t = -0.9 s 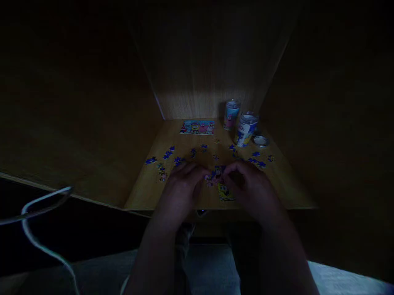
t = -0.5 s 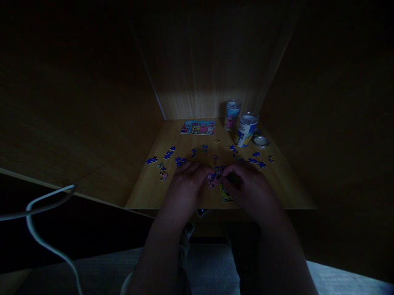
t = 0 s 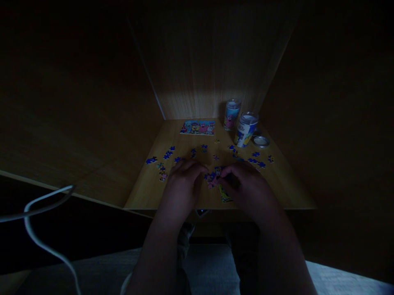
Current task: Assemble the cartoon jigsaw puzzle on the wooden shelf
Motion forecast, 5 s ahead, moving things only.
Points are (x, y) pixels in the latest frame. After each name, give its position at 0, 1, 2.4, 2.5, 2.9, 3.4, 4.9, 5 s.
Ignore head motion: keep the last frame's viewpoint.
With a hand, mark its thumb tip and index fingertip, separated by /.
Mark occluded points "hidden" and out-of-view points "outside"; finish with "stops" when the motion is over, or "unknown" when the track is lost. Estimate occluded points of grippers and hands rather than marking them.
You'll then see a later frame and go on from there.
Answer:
partly assembled cartoon puzzle: (223, 183) (223, 183) (223, 183) (223, 183) (223, 183) (223, 183) (220, 173) (220, 173)
left hand: (198, 175)/(209, 175) (185, 179)/(200, 169) (185, 169)/(191, 167) (184, 168)/(190, 166) (190, 169)/(191, 170) (192, 170)/(191, 171) (224, 190)/(224, 178) (224, 190)/(224, 178)
right hand: (223, 180)/(222, 180) (222, 179)/(221, 179) (270, 168)/(263, 165) (270, 168)/(263, 166) (268, 167)/(262, 166) (268, 168)/(262, 166) (252, 169)/(252, 167) (252, 169)/(252, 167)

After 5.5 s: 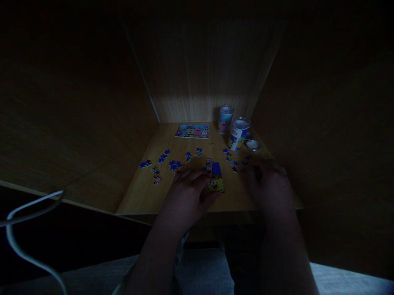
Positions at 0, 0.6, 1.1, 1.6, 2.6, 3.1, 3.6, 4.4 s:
yellow and pink puzzle piece: hidden hidden hidden hidden (213, 181) (206, 180) stops
left hand: (218, 193)/(217, 181) (218, 193)/(217, 181) (218, 193)/(219, 180) (208, 181)/(209, 176) (217, 192)/(216, 175) (210, 188)/(211, 177) (205, 187)/(208, 179) (204, 188)/(207, 180)
right hand: (250, 168)/(249, 168) (250, 169)/(253, 171) (244, 170)/(249, 171) (244, 168)/(248, 171) (216, 178)/(219, 179) (222, 171)/(224, 171) (220, 172)/(220, 175) (218, 173)/(218, 176)

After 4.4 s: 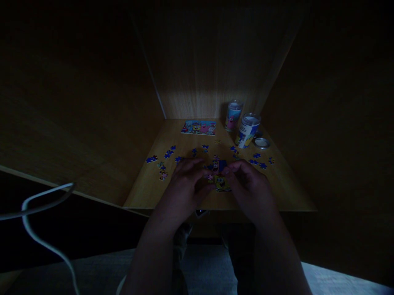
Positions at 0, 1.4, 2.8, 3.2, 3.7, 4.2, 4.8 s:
left hand: (210, 185)/(213, 177) (208, 182)/(215, 180) (198, 179)/(212, 179) (182, 182)/(200, 169) (160, 171)/(167, 161) stops
right hand: (225, 171)/(225, 173) (224, 172)/(223, 175) (227, 170)/(225, 175) (250, 164)/(246, 167) (278, 169)/(275, 165) (253, 167)/(253, 160) (244, 171)/(246, 169)

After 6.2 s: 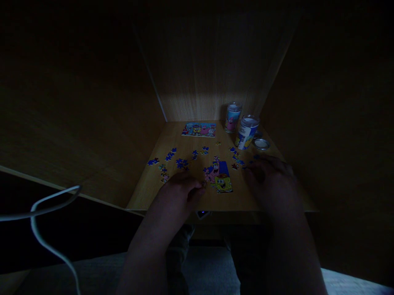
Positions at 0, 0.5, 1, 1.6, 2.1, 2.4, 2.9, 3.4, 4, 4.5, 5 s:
pink puzzle piece: (204, 184) (203, 185) (197, 183) (190, 180) (191, 179) (191, 179) hidden hidden hidden hidden hidden
pink puzzle piece: (164, 179) (164, 179) (164, 179) (164, 179) (179, 188) (188, 194) (207, 189) (195, 184) (181, 178) hidden hidden
left hand: (200, 189)/(203, 194) (195, 187)/(197, 191) (177, 200)/(188, 188) (186, 199)/(194, 186) (161, 190)/(168, 188) (179, 198)/(191, 199) (202, 194)/(209, 195) (198, 192)/(206, 196) (226, 181)/(227, 164) (200, 169)/(202, 166) (197, 190)/(198, 178)

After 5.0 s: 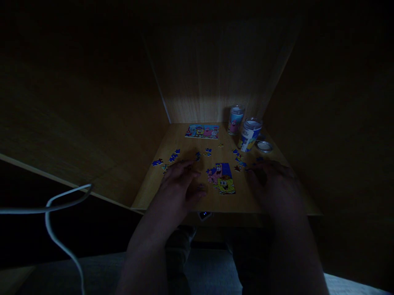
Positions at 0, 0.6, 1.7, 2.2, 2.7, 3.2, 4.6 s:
left hand: (200, 191)/(202, 179) (203, 189)/(203, 189) (208, 185)/(213, 185) (198, 184)/(211, 182) (194, 188)/(210, 179) (197, 182)/(209, 177) (224, 195)/(230, 188)
right hand: (251, 172)/(253, 171) (250, 172)/(253, 171) (251, 172)/(253, 172) (250, 173)/(252, 172) (269, 175)/(262, 165) (247, 171)/(253, 171) (245, 173)/(249, 172)

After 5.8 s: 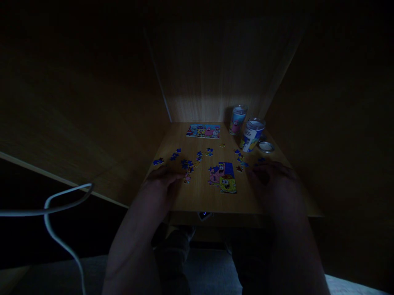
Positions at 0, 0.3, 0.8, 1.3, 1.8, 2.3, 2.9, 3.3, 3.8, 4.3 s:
pink puzzle piece: (187, 179) (187, 179) (187, 179) (212, 192) (213, 191) (214, 190) (214, 189) (215, 189) stops
left hand: (177, 179)/(184, 178) (173, 181)/(177, 183) (186, 203)/(194, 206) (205, 198)/(217, 194) (209, 194)/(215, 195) (209, 194)/(212, 195) (209, 193)/(213, 194) (208, 192)/(213, 193) (211, 190)/(215, 190) (212, 189)/(216, 190)

